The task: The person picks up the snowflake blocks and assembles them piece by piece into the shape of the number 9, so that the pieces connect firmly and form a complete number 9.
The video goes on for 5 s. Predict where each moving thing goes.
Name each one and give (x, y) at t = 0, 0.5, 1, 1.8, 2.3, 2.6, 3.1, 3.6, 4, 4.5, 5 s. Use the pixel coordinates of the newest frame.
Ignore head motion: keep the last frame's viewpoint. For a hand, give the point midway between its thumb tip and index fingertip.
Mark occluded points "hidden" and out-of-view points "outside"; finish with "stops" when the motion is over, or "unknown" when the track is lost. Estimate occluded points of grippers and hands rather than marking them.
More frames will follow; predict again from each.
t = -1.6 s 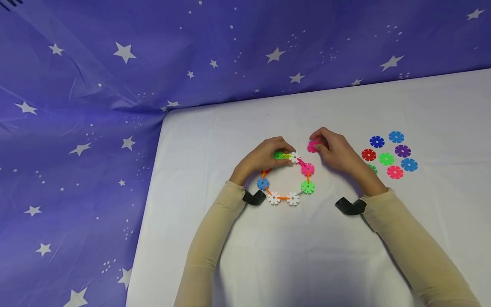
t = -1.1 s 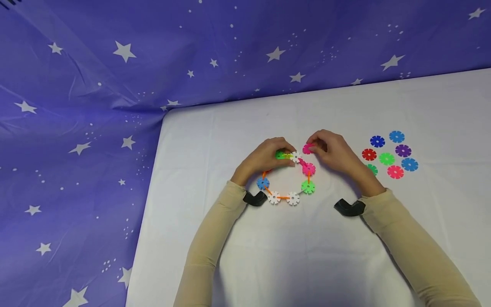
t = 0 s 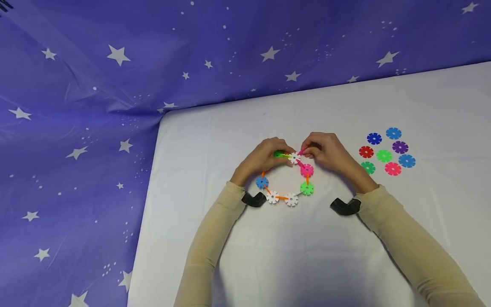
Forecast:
multicolored snowflake block ring: (285, 178) (286, 177) (285, 178) (285, 177) (274, 165) stops
left hand: (294, 159) (294, 158) (294, 160) (283, 158) (273, 144) (266, 164) (265, 188) stops
right hand: (302, 151) (303, 150) (302, 151) (302, 151) (300, 153) (300, 151) (281, 188) (279, 186) stops

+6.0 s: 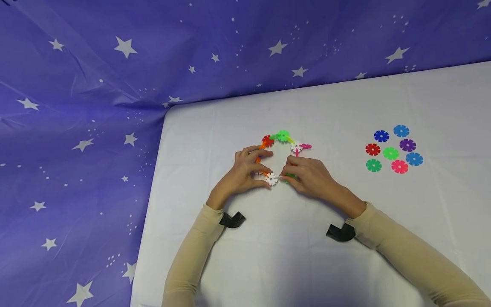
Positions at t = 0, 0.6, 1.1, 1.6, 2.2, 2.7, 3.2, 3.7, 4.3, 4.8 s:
red snowflake block: (373, 149) (373, 149) (373, 149) (376, 149) (354, 142) (323, 147) (320, 148) stops
left hand: (270, 181) (267, 174) (298, 146) (304, 148) (304, 147) (305, 156) (305, 156) (302, 149) stops
right hand: (281, 180) (304, 164) (381, 142) (374, 152) (352, 137) (320, 147) (316, 148) stops

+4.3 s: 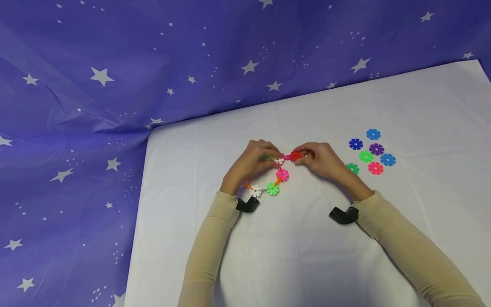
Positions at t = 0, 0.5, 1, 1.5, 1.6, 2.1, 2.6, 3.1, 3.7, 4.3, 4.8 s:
dark blue snowflake block: (356, 144) (356, 144) (356, 144) (353, 142) (343, 143) (311, 151) (307, 153) stops
left hand: (280, 162) (281, 161) (282, 155) (296, 158) (296, 158) (296, 158) (296, 157) (297, 157) (298, 159) (297, 156) (296, 156)
right hand: (294, 158) (293, 157) (354, 144) (352, 141) (344, 141) (311, 153) (307, 155) (306, 154) (304, 154) (317, 148) (378, 134)

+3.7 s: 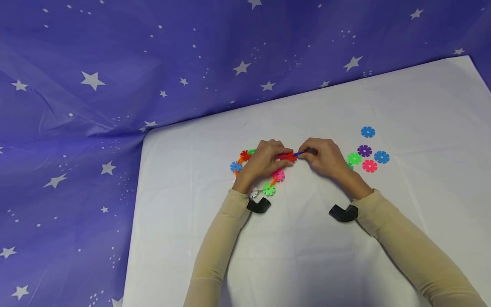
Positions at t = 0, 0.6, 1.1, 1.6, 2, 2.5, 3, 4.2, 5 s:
light blue snowflake block: (367, 131) (367, 131) (367, 131) (344, 132) (311, 148) (306, 149) stops
light green snowflake block: (354, 159) (354, 159) (354, 159) (354, 159) (354, 159) (354, 159) (354, 159) (357, 151) (316, 151)
left hand: (293, 159) (291, 156) (290, 155) (290, 152) (298, 151) (297, 151) (297, 152) (302, 150) (303, 149)
right hand: (298, 154) (311, 147) (371, 132) (346, 130) (311, 146) (305, 148) (302, 151) (355, 152) (315, 151)

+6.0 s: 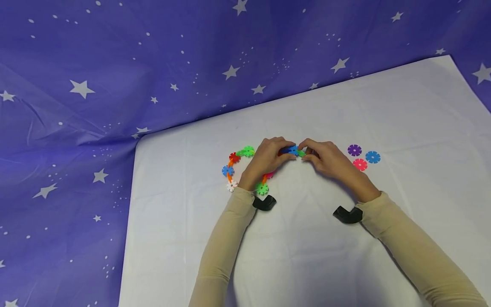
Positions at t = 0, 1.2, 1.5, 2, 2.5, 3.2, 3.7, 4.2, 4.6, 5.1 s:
teal green snowflake block: hidden (333, 160) (317, 155) (310, 153) (308, 153) (308, 152) (306, 153) stops
right hand: (300, 155) (333, 163) (317, 155) (309, 152) (307, 153) (305, 152) (304, 154) stops

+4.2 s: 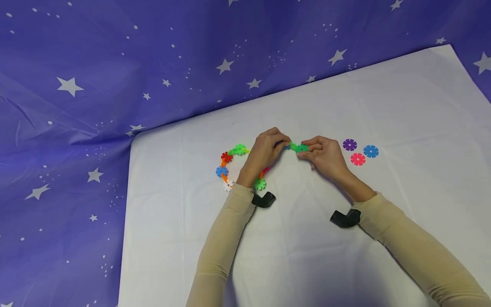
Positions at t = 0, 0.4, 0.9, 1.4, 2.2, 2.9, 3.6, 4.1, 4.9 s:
purple snowflake block: (350, 145) (350, 145) (350, 145) (350, 145) (350, 145) (347, 142) (308, 148) stops
left hand: (290, 142) (290, 143) (287, 143) (282, 143) (273, 146) (299, 147) stops
right hand: (299, 149) (298, 150) (298, 150) (297, 150) (355, 146) (348, 144) (312, 148) (308, 148) (311, 152)

